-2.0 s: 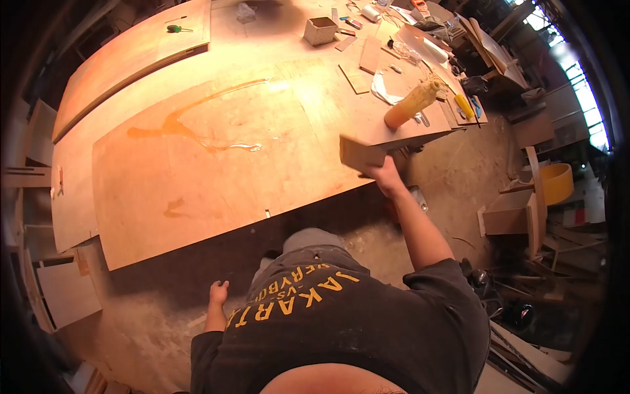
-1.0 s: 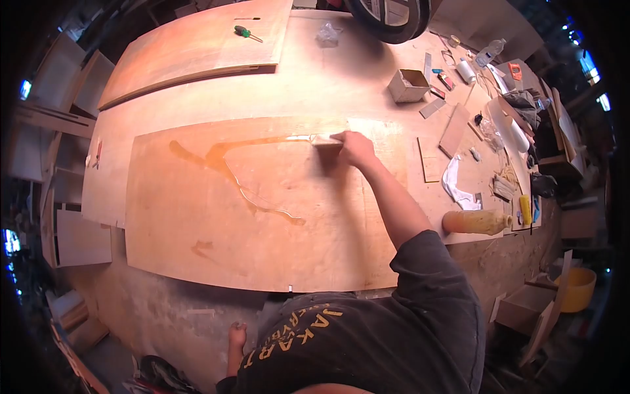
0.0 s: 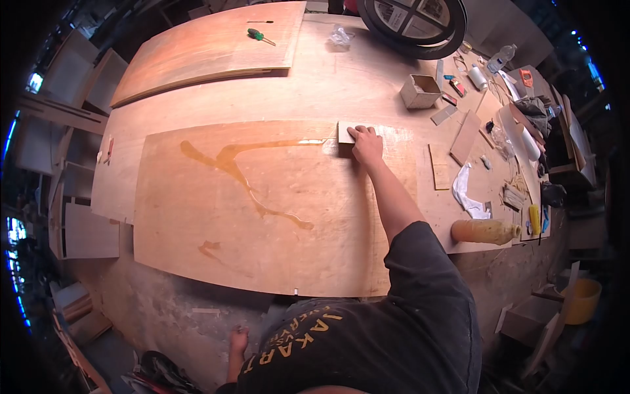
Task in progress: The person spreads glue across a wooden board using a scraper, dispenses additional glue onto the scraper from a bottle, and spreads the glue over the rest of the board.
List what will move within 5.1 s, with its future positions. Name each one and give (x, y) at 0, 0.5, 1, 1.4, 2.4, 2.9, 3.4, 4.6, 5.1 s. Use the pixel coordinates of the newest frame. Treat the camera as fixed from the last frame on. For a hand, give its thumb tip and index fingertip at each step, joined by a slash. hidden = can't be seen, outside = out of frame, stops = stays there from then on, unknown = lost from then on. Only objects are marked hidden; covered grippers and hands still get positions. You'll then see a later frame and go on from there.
flat rectangular glue scraper: (350, 133) (358, 173) (363, 305) (376, 273) (307, 150) (324, 130) (323, 133) (337, 306) (316, 228)
left hand: (247, 327)/(240, 324) (248, 323)/(242, 321) (238, 321)/(232, 316) (240, 315)/(234, 309) (239, 325)/(233, 324) (238, 322)/(233, 321) (237, 323)/(231, 321) (218, 318)/(214, 315) (219, 309)/(215, 304)
right hand: (361, 143)/(350, 130) (373, 183)/(359, 175) (375, 316)/(366, 303) (372, 287)/(373, 271) (318, 160)/(308, 154) (334, 140)/(325, 127) (334, 142)/(325, 130) (352, 318)/(342, 306) (315, 243)/(316, 228)

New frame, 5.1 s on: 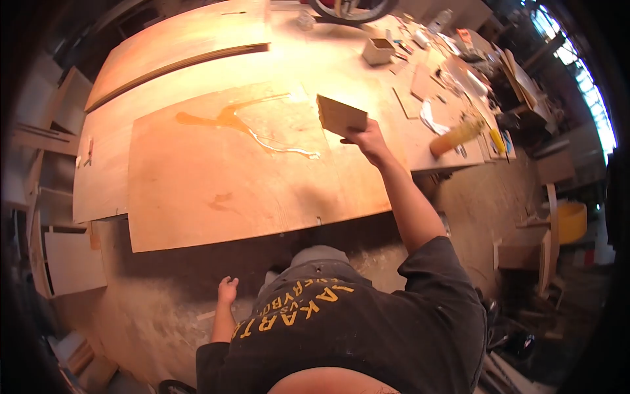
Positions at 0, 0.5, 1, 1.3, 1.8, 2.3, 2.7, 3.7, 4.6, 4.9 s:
flat rectangular glue scraper: (342, 117) (278, 95) (281, 100) (292, 78) (290, 84) (295, 92) (324, 168) (272, 83) (262, 85) (263, 85)
left hand: (236, 279)/(229, 278) (243, 301)/(238, 305) (240, 288)/(234, 290) (239, 289)/(231, 292) (241, 294)/(234, 295) (241, 295)/(234, 297) (235, 294)/(229, 294) (229, 292)/(221, 293) (238, 298)/(231, 301) (238, 296)/(232, 299)
right hand: (344, 128)/(340, 120) (290, 98)/(280, 96) (297, 103)/(285, 101) (305, 85)/(293, 77) (302, 90)/(290, 81) (308, 94)/(296, 92) (341, 177)/(328, 169) (292, 96)/(276, 84) (270, 89)/(266, 86) (272, 89)/(266, 85)

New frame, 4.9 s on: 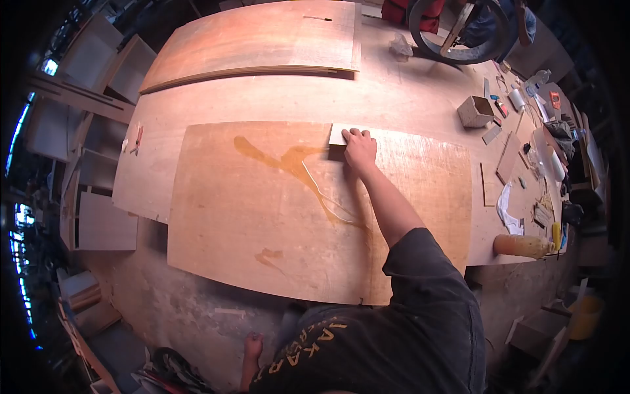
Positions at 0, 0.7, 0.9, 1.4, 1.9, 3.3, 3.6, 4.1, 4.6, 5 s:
flat rectangular glue scraper: (343, 135) (357, 237) (358, 280) (364, 286) (356, 287) (343, 157) (313, 138) (314, 135) (316, 138) (328, 202)
left hand: (262, 333)/(255, 331) (250, 316)/(245, 311) (240, 316)/(235, 310) (230, 323)/(225, 317) (235, 320)/(230, 314) (239, 323)/(235, 320) (247, 345)/(243, 345) (249, 342)/(244, 340) (250, 346)/(247, 344) (244, 332)/(242, 330)
right hand: (353, 144)/(346, 136) (373, 255)/(360, 238) (369, 294)/(363, 279) (385, 297)/(373, 282) (377, 291)/(359, 282) (355, 178)/(346, 159) (323, 148)/(317, 138) (323, 144)/(317, 136) (325, 145)/(318, 139) (342, 212)/(332, 203)

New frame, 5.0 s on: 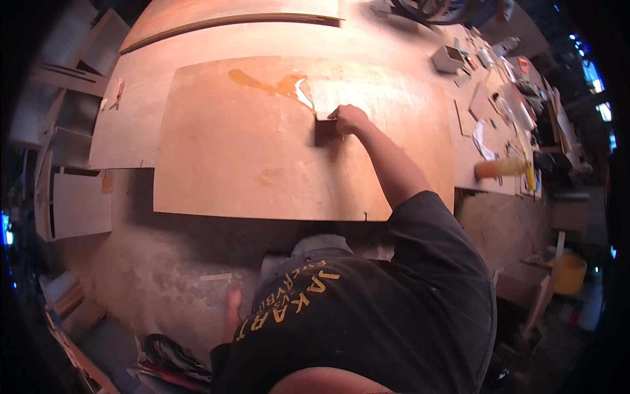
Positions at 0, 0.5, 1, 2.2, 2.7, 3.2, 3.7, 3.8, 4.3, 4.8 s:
flat rectangular glue scraper: (328, 115) (338, 236) (351, 200) (318, 86) (278, 62) (280, 60) (287, 75) (292, 88) (313, 220) (310, 158)
left hand: (240, 282)/(237, 282) (221, 281)/(216, 279) (222, 275)/(215, 270) (220, 275)/(213, 272) (225, 281)/(223, 281) (221, 270)/(219, 271) (218, 270)/(214, 269) (219, 267)/(214, 264) (197, 263)/(192, 259) (198, 258)/(194, 253)
right hand: (342, 123)/(331, 117) (357, 251)/(343, 240) (369, 209)/(356, 198) (320, 98)/(314, 90) (287, 66)/(282, 61) (290, 64)/(285, 60) (300, 80)/(290, 77) (307, 95)/(296, 91) (329, 231)/(318, 219) (308, 173)/(306, 161)

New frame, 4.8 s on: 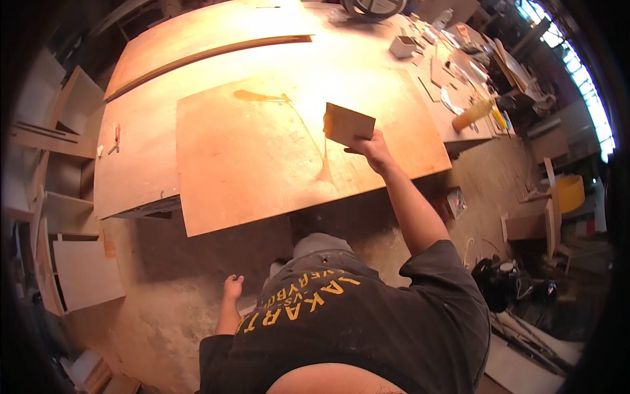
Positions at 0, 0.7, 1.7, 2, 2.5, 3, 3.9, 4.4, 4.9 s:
flat rectangular glue scraper: (349, 126) (252, 80) (254, 77) (258, 83) (308, 154) (332, 165) (230, 87) stops
left hand: (242, 277)/(234, 275) (252, 295)/(249, 299) (250, 290)/(246, 294) (251, 294)/(247, 297) (227, 283)/(221, 284) (217, 291)/(211, 290) (230, 298)/(227, 301) (227, 293)/(225, 294) (227, 293)/(226, 296)
right hand: (352, 137)/(346, 130) (261, 83)/(253, 80) (264, 79)/(257, 78) (269, 83)/(261, 85) (325, 162)/(313, 154) (342, 178)/(334, 168) (239, 90)/(233, 87) (240, 88)/(235, 85) (241, 85)/(236, 85)

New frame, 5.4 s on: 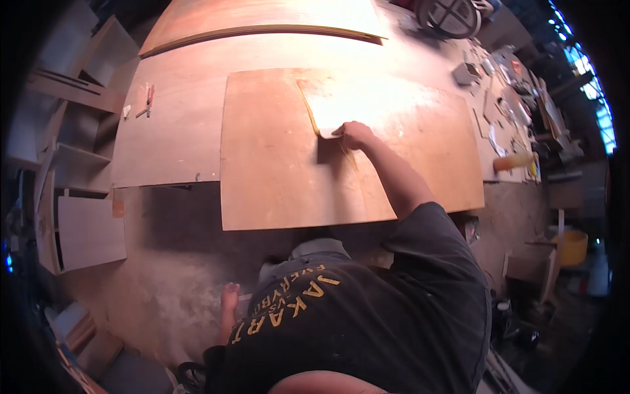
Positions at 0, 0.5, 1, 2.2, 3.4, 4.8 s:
flat rectangular glue scraper: (331, 132) (362, 228) (305, 96) (273, 72) (330, 217) (251, 77)
left hand: (237, 285)/(232, 283) (221, 284)/(216, 281) (222, 279)/(216, 276) (232, 288)/(229, 289) (221, 286)/(217, 284) (227, 296)/(226, 297)
right hand: (347, 144)/(335, 134) (376, 236)/(360, 224) (322, 108)/(311, 98) (284, 75)/(278, 73) (348, 223)/(335, 213) (260, 81)/(256, 78)

